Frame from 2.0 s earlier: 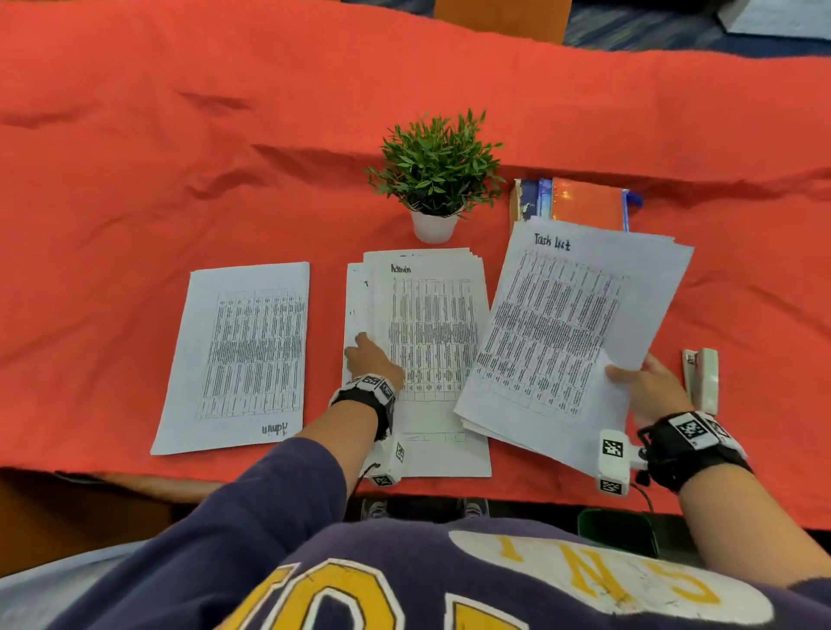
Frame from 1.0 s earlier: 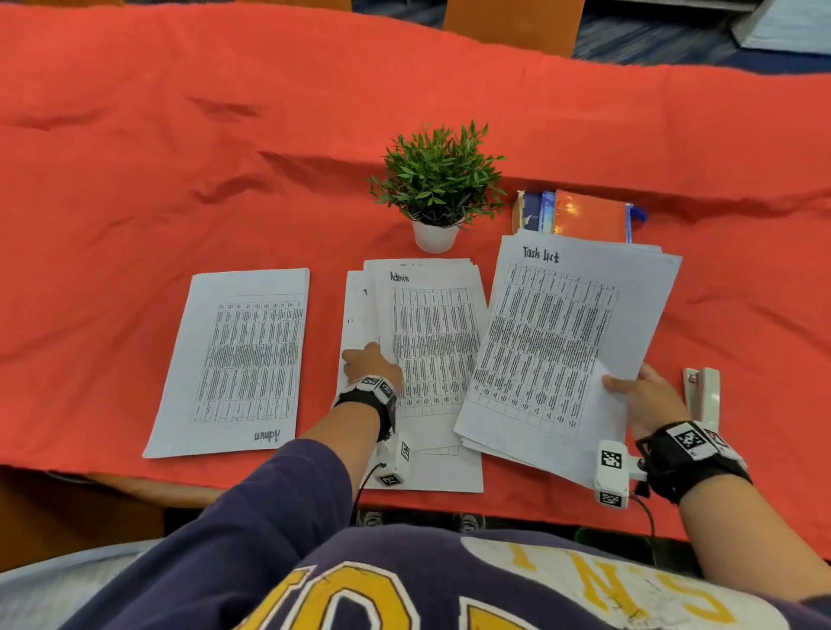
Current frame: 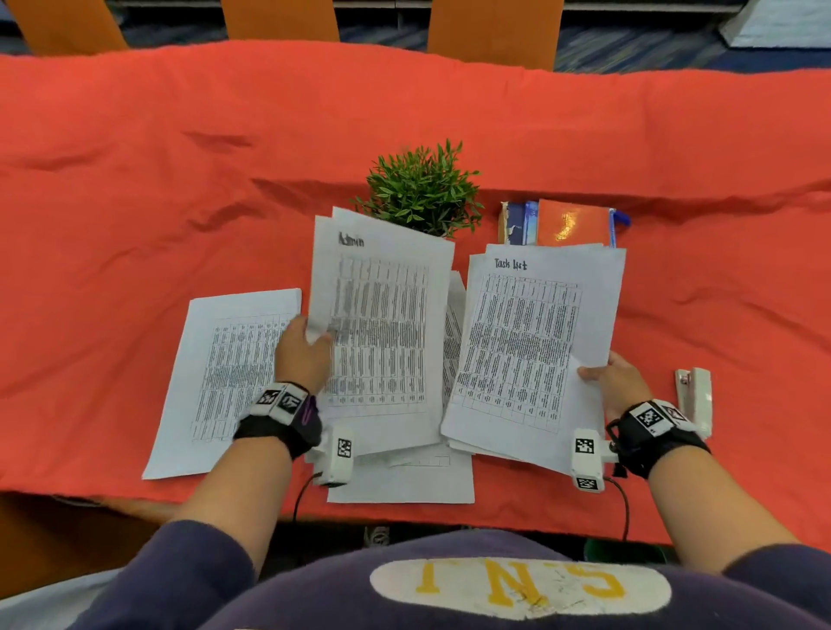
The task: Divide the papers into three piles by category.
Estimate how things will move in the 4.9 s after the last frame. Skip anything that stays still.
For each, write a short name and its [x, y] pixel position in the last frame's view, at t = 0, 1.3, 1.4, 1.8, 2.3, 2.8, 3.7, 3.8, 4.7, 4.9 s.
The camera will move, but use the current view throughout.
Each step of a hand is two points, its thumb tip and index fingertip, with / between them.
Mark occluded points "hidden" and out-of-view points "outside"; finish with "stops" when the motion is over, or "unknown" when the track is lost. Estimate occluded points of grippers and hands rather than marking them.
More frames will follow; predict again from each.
stack of printed papers headed Task List: [532, 351] [541, 357] [555, 354] [560, 355] [552, 354] [555, 356] [548, 349] [544, 348] [465, 373] [485, 368]
loose printed sheets headed Admin: [379, 331] [533, 347] [544, 346] [553, 348] [546, 350] [547, 353] [540, 346] [534, 346] hidden hidden
loose printed sheets headed Task List: hidden [417, 365] [420, 365] [415, 365] [410, 399] [414, 394] [375, 323] [378, 298] [465, 369] [485, 366]
few printed sheets headed Task List: hidden hidden hidden hidden [405, 287] [405, 287] [405, 287] [405, 287] [405, 287] [378, 359]
left hand: [328, 330]/[323, 321] [395, 374]/[360, 364] [402, 380]/[363, 361] [376, 368]/[355, 345] [360, 393]/[345, 381] [365, 388]/[359, 370] [316, 307]/[323, 282] [312, 293]/[320, 269] [399, 353]/[401, 327] [392, 363]/[384, 351]
right hand: [578, 376]/[579, 349] [574, 374]/[577, 359] [587, 378]/[586, 359] [592, 375]/[591, 358] [586, 374]/[586, 358] [589, 376]/[588, 358] [584, 365]/[585, 348] [575, 364]/[575, 345] [498, 369]/[498, 358] [529, 371]/[524, 359]

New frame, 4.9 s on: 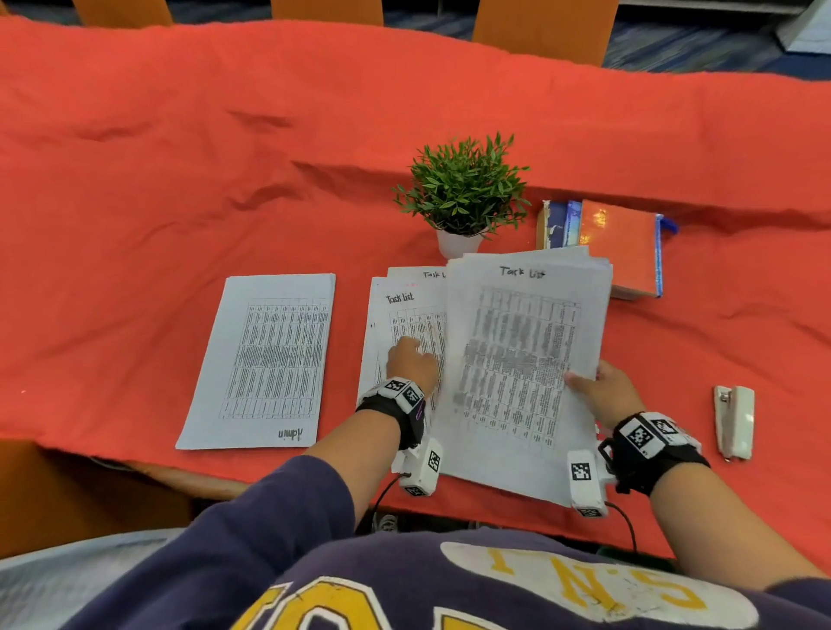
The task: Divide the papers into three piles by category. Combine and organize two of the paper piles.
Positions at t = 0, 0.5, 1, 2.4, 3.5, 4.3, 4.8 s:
stack of printed papers headed Task List: [519, 369] [575, 365] [574, 366] [582, 331] [531, 305] [517, 265] [515, 211]
loose printed sheets headed Task List: [519, 366] [570, 362] [568, 363] [577, 331] hidden hidden hidden
few printed sheets headed Task List: [409, 351] [433, 362] [431, 365] [433, 338] hidden hidden hidden
left hand: [425, 356]/[416, 343] [399, 371]/[387, 350] [383, 369]/[392, 357] [392, 337]/[397, 326] [474, 316]/[457, 285] [469, 246]/[468, 236] [473, 224]/[459, 242]
right hand: [565, 376]/[562, 363] [607, 370]/[612, 366] [614, 383]/[615, 367] [623, 352]/[618, 331] [572, 336]/[578, 310] [568, 319]/[577, 300] [592, 301]/[591, 278]

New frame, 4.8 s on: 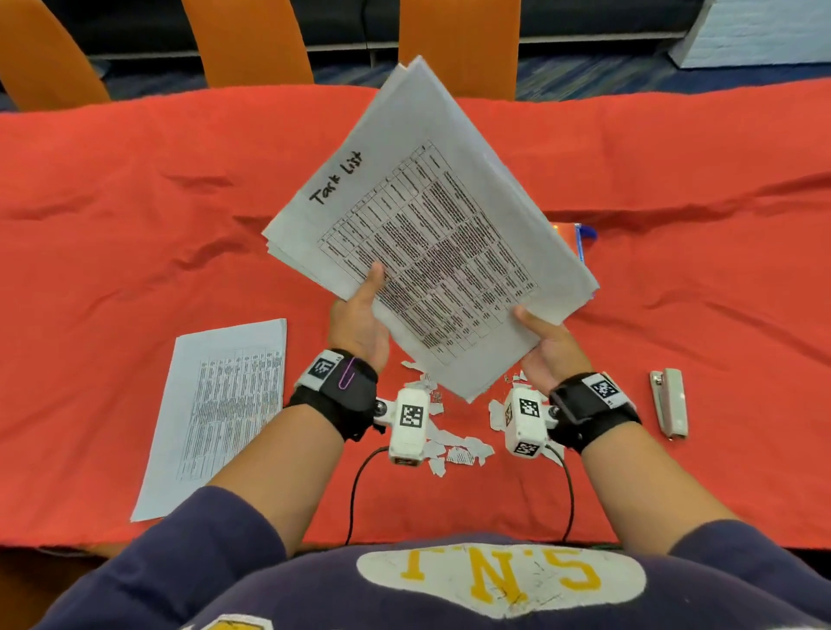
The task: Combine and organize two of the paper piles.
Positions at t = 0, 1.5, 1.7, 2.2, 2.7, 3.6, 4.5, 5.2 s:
stack of printed papers headed Task List: [428, 240] [457, 344] [456, 344] [457, 345] [453, 337] [460, 280] [464, 323] [411, 261]
left hand: [387, 258]/[384, 275] [369, 315]/[374, 334] [368, 315]/[371, 334] [365, 315]/[367, 336] [391, 342]/[382, 326] [432, 268]/[428, 273] [412, 320]/[408, 308] [342, 288]/[340, 277]
right hand: [512, 311]/[511, 290] [544, 309]/[545, 325] [548, 311]/[548, 323] [546, 304]/[552, 306] [518, 336]/[528, 317] [469, 282]/[468, 236] [496, 333]/[500, 315] [457, 283]/[456, 266]

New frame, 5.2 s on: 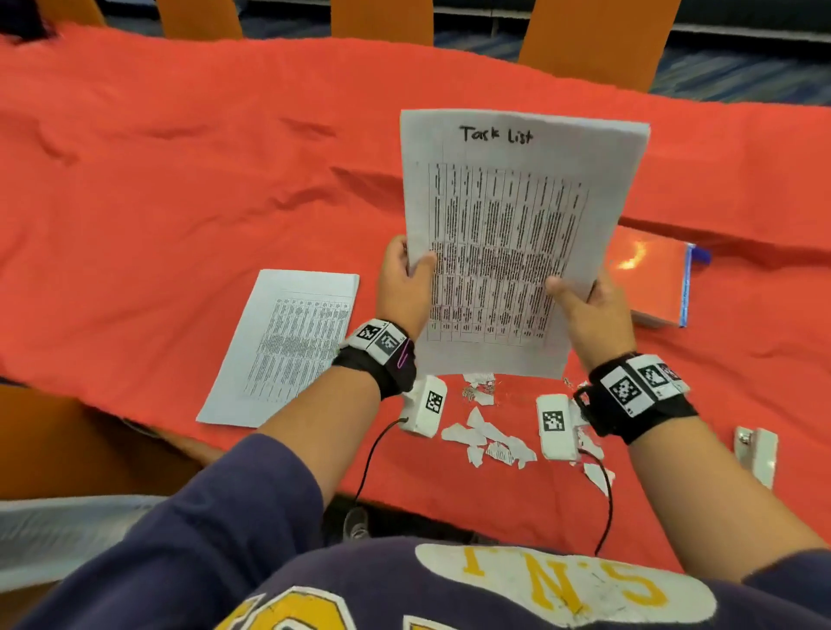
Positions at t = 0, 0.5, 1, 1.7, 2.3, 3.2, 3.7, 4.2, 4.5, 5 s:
stack of printed papers headed Task List: [506, 244] [298, 297] [286, 349] [317, 312] [567, 297] [567, 284] [556, 193] [572, 327] [550, 351] [556, 342]
left hand: [429, 256]/[429, 245] [233, 289]/[244, 284] [233, 338]/[238, 340] [270, 293]/[280, 286] [485, 304]/[498, 278] [506, 270]/[505, 253] [505, 239]/[481, 250] [472, 301]/[477, 285] [463, 333]/[465, 315] [473, 325]/[473, 308]
right hand: [551, 278]/[554, 260] [343, 306]/[350, 300] [329, 354]/[335, 345] [351, 325]/[360, 325] [602, 339]/[605, 314] [603, 326]/[610, 314] [623, 301]/[626, 279] [656, 355]/[659, 347] [631, 389]/[636, 369] [637, 380]/[642, 351]

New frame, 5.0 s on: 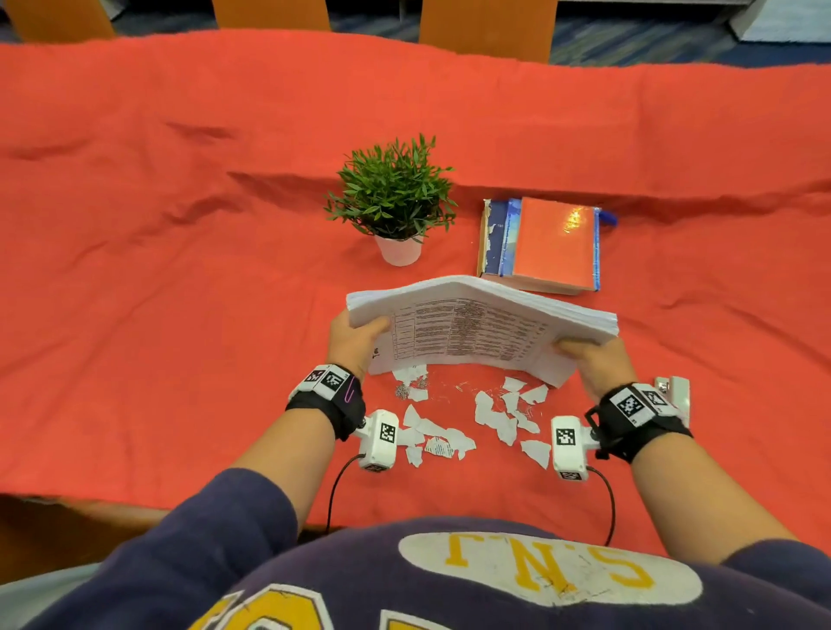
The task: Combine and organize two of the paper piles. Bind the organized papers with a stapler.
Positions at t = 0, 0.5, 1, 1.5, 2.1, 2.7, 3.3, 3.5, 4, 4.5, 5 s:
stack of printed papers headed Task List: [474, 327] [477, 335] [478, 332] [501, 277] [517, 276] [508, 304] [516, 298] [536, 266] [497, 421] [495, 428] [495, 429]
left hand: [388, 324]/[385, 306] [390, 329]/[389, 312] [399, 331]/[392, 311] [425, 259]/[420, 258] [433, 228]/[424, 210] [454, 253]/[453, 235] [439, 239]/[443, 236] [449, 181]/[451, 182] [438, 337]/[438, 336] [441, 343]/[442, 343] [440, 343]/[442, 348]
right hand: [555, 352]/[557, 322] [555, 354]/[557, 321] [552, 357]/[555, 323] [607, 273]/[691, 225] [559, 255]/[559, 241] [546, 308]/[556, 285] [553, 298]/[561, 277] [578, 264]/[587, 241] [523, 386]/[526, 378] [544, 364]/[539, 366] [546, 367]/[540, 368]

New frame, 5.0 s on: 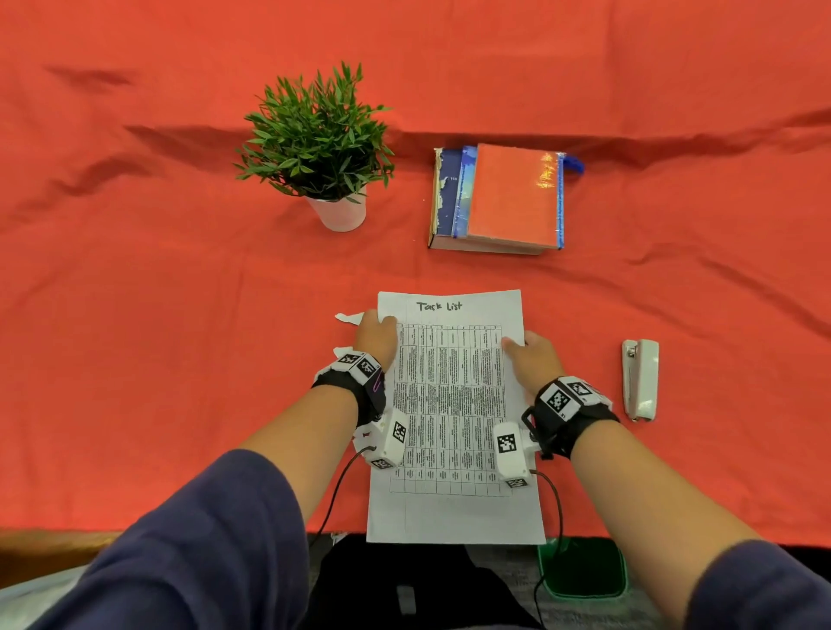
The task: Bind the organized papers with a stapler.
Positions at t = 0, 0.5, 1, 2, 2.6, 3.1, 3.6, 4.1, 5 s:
white stapler: [640, 379] [640, 379] [581, 357] [465, 313] [401, 256] [395, 261] stops
left hand: [387, 319]/[391, 324] [387, 321]/[391, 323] [386, 323]/[390, 324] [385, 322]/[387, 328] [387, 321]/[390, 321] [391, 319]/[392, 321] [395, 320]/[396, 315] [391, 365]/[395, 369] [389, 364]/[393, 369]
right hand: [506, 339]/[500, 339] [507, 337]/[501, 338] [585, 335]/[615, 319] [468, 292]/[469, 292] [379, 222]/[399, 227] [373, 227]/[394, 243] [374, 224]/[390, 246] [376, 231]/[390, 245] [376, 221]/[401, 249]

